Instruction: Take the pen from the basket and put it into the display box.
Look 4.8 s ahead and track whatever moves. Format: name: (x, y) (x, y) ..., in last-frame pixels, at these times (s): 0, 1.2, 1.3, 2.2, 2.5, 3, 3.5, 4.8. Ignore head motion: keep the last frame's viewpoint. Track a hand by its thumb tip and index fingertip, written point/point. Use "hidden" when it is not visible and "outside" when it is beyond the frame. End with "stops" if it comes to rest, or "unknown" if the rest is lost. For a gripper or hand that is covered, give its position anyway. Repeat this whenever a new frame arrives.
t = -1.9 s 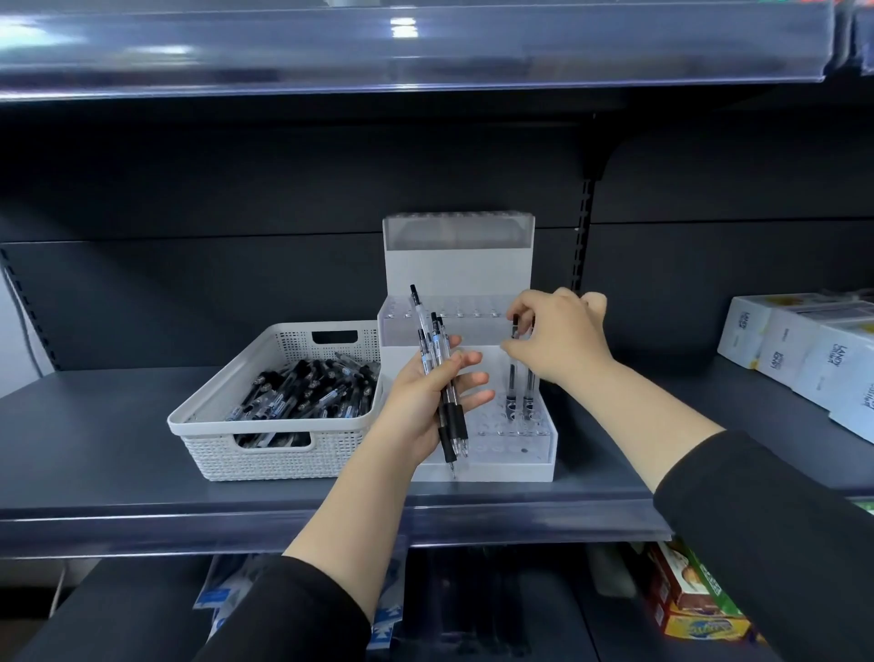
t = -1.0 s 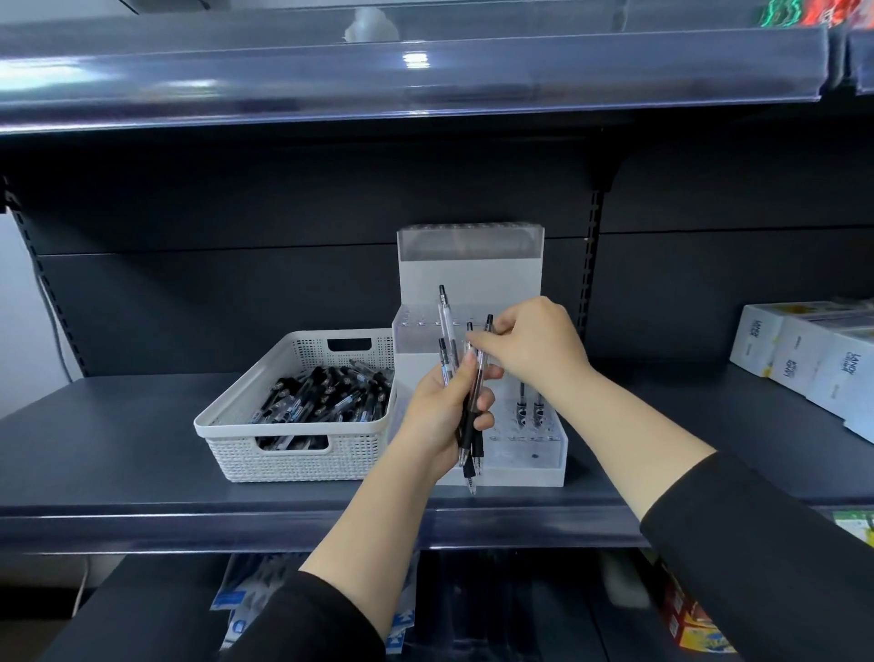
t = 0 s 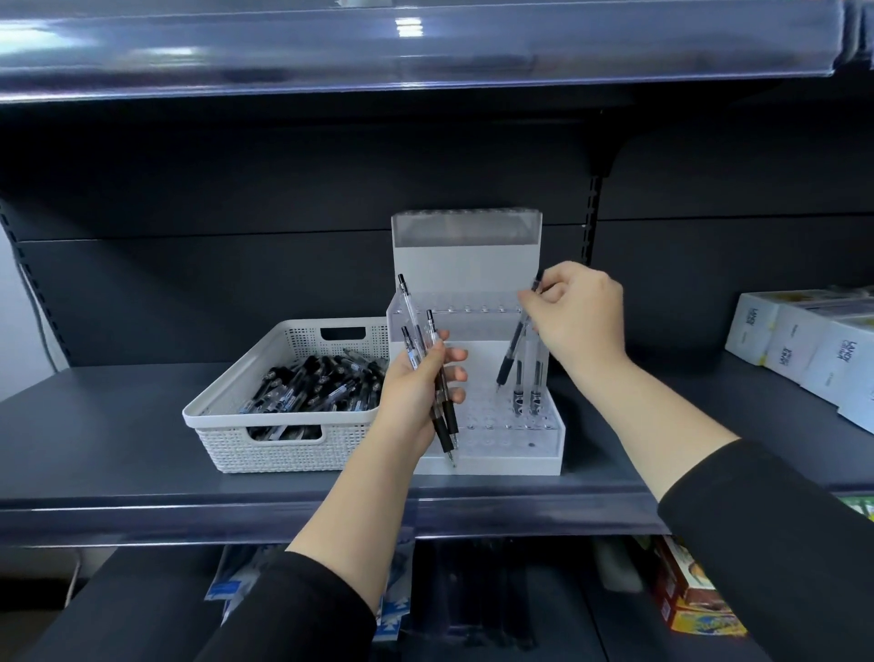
clear pen with black grip: (519, 332) (501, 370) (502, 370) (504, 365) stops
right hand: (530, 289)/(531, 292) (518, 329)/(507, 326) (520, 331)/(512, 335) (501, 340)/(517, 306) (515, 334)/(513, 319) (519, 328)/(512, 317) (519, 328)/(514, 312) (496, 295)/(495, 289)

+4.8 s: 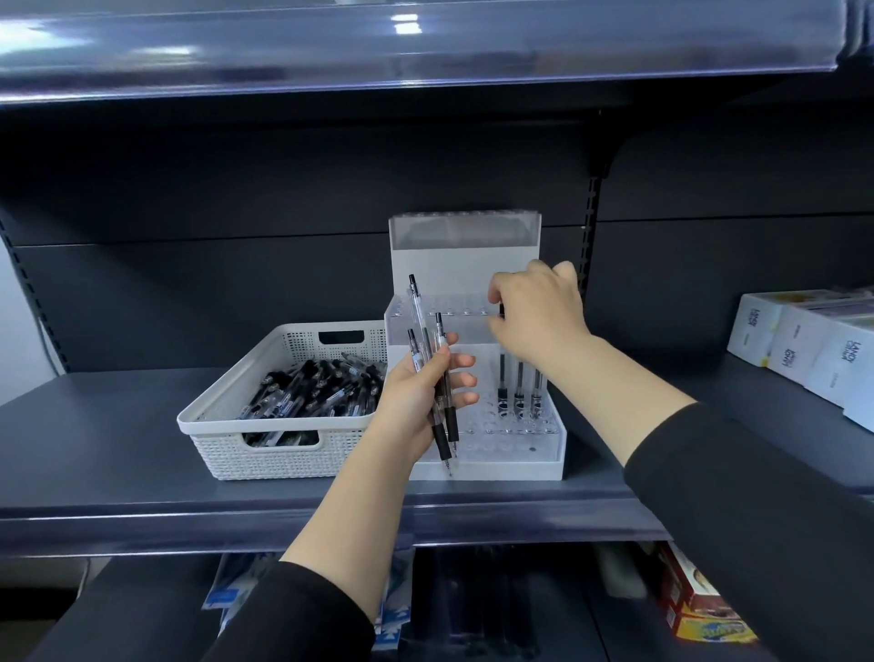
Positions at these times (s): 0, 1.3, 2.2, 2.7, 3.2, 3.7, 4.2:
clear pen with black grip: (503, 363) (491, 381) stops
clear pen with black grip: (447, 381) (448, 381) (465, 353) (497, 314) (488, 337) (482, 369) (480, 374)
clear pen with black grip: (425, 337) (428, 334) (431, 338) (409, 345) (414, 343) stops
right hand: (495, 297)/(494, 291) (494, 272)/(495, 270) (482, 298)/(482, 294) (521, 272)/(508, 261) (507, 289)/(493, 284) (499, 326)/(488, 328) (510, 326)/(492, 315)

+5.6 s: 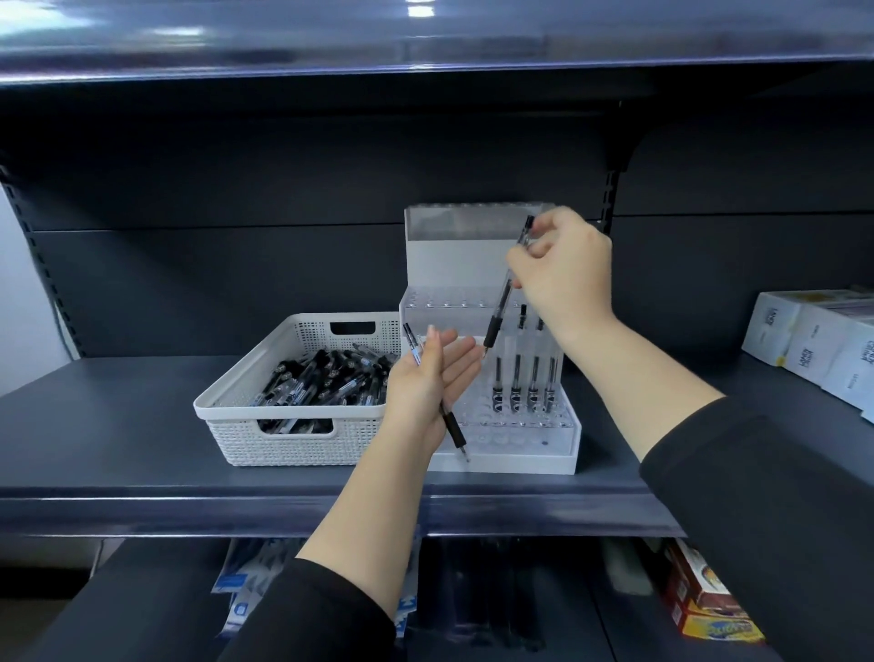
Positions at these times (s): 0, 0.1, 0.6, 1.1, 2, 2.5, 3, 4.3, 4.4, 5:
clear pen with black grip: (507, 287) (508, 294) (490, 326) (481, 353) stops
clear pen with black grip: (436, 392) (437, 392) (435, 393) (436, 394) (438, 394) (445, 389) (467, 334) (459, 359) (459, 361) (452, 345)
left hand: (435, 324)/(460, 334) (432, 325)/(461, 336) (424, 327)/(454, 333) (431, 335)/(455, 337) (434, 336)/(455, 338) (445, 331)/(473, 331) (386, 316)/(424, 314) (347, 319)/(370, 307) (348, 319)/(371, 307) (296, 299)/(319, 287)
right hand: (522, 246)/(524, 230) (522, 251)/(524, 233) (493, 288)/(491, 263) (484, 308)/(482, 306) (491, 324)/(486, 291) (441, 361)/(433, 354) (470, 308)/(475, 273) (473, 317)/(478, 325) (480, 318)/(480, 322) (422, 285)/(433, 292)

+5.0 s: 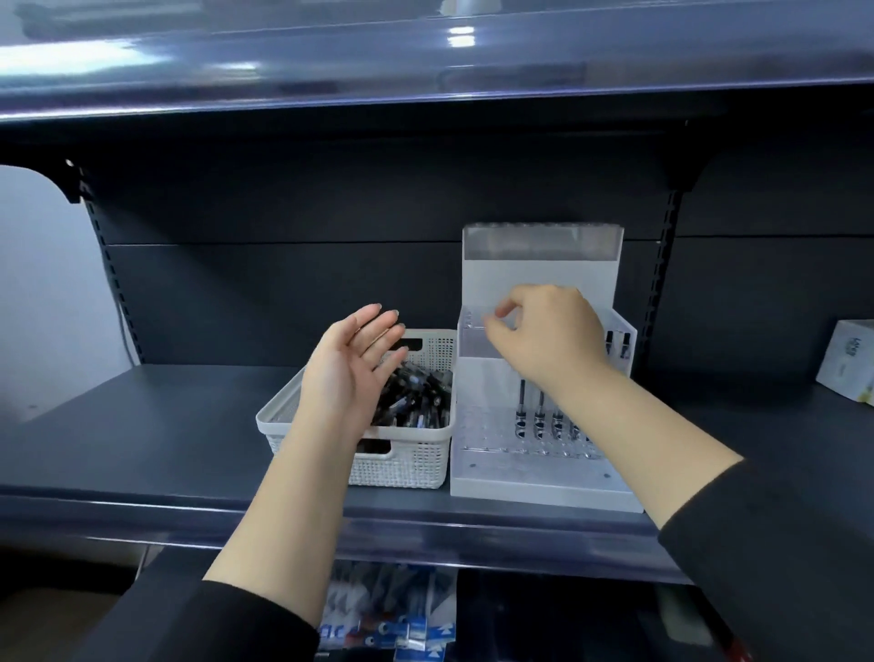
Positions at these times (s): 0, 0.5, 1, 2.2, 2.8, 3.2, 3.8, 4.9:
bunch of clear black pens: hidden (367, 397) (364, 406) (380, 348) (387, 329) (384, 364) (397, 351) (395, 378)
clear pen with black grip: hidden hidden hidden hidden (382, 289) (361, 330) (380, 299) (375, 376)
left hand: (360, 318)/(382, 307) (353, 346)/(343, 353) (373, 385)/(358, 395) (393, 374)/(393, 353) (406, 374)/(410, 328) (399, 411)/(413, 385) (418, 371)/(426, 355) (382, 347)/(401, 344)
right hand: (488, 307)/(497, 315) (395, 366)/(395, 370) (375, 393)/(376, 401) (355, 308)/(370, 329) (369, 324)/(372, 305) (361, 371)/(363, 337) (364, 331)/(377, 324) (372, 373)/(373, 356)

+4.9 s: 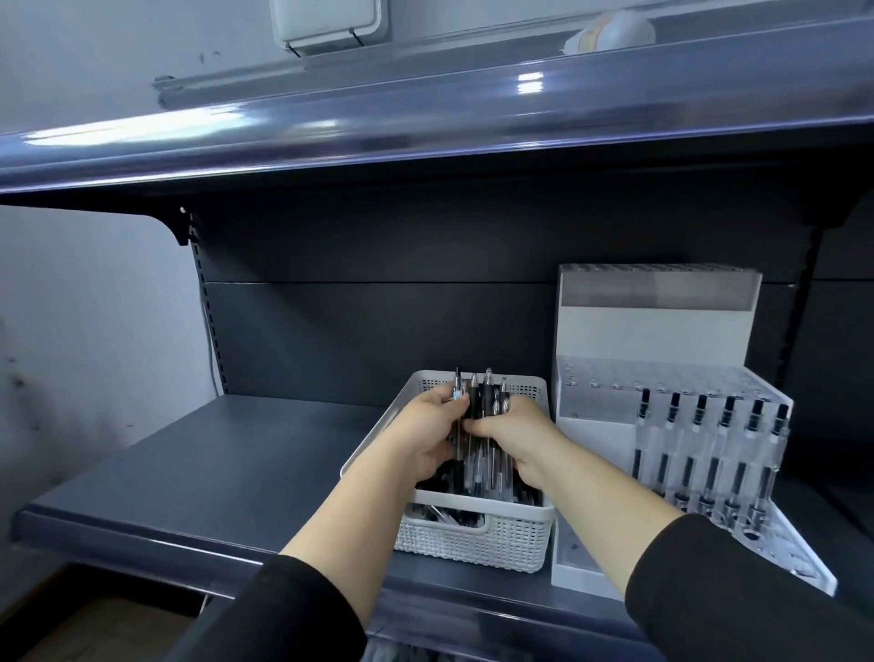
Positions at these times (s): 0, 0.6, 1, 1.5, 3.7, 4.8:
bunch of clear black pens: (485, 437) (558, 353) (703, 360) (619, 481) (589, 413) (600, 494)
clear pen with black grip: (457, 430) (476, 427) (598, 473) (639, 530) hidden hidden
left hand: (466, 397)/(486, 395) (483, 368)/(501, 364) (609, 413)/(648, 414) (636, 434)/(672, 426) (634, 391)/(649, 401) (670, 495)/(651, 477)
right hand: (454, 426)/(456, 408) (554, 310)/(537, 303) (713, 299)/(709, 285) (622, 467)/(582, 441) (672, 404)/(644, 399) (642, 399)/(641, 370)

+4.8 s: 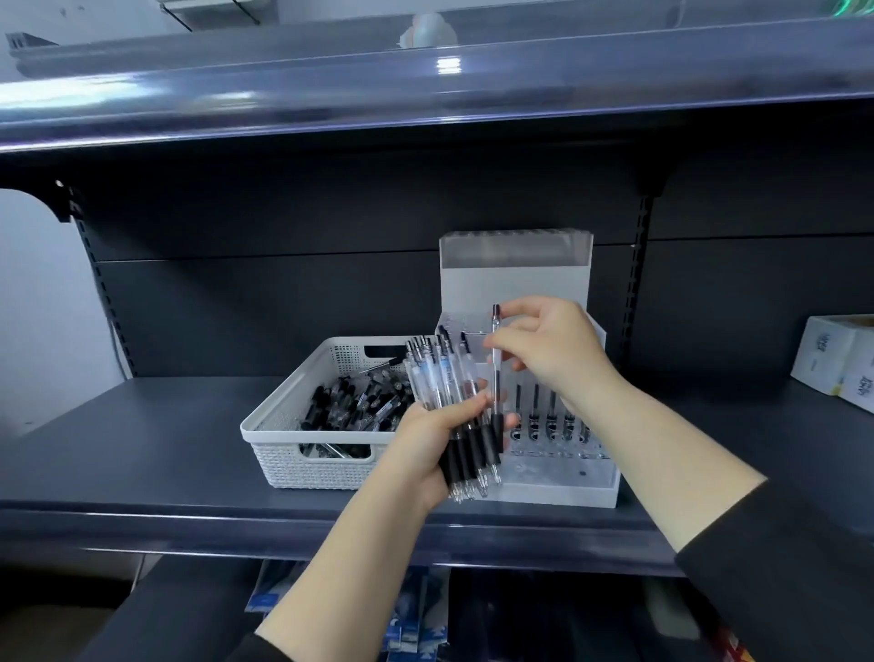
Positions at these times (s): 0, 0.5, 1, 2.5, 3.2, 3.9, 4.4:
bunch of clear black pens: (455, 414) (382, 409) (381, 404) (385, 404) (431, 406) (369, 406) (374, 412)
clear pen with black grip: (497, 379) (481, 334) (481, 353) (482, 387) (477, 393) stops
clear pen with black grip: hidden hidden hidden hidden (454, 396) (480, 324) (466, 356)
left hand: (498, 405)/(499, 399) (421, 391)/(429, 389) (419, 387)/(421, 378) (423, 384)/(425, 380) (473, 395)/(476, 382) (411, 388)/(403, 379) (421, 395)/(413, 385)
right hand: (487, 336)/(487, 314) (491, 306)/(491, 288) (480, 318)/(478, 305) (490, 338)/(483, 340) (416, 347)/(439, 330) (495, 277)/(496, 268) (447, 308)/(466, 300)

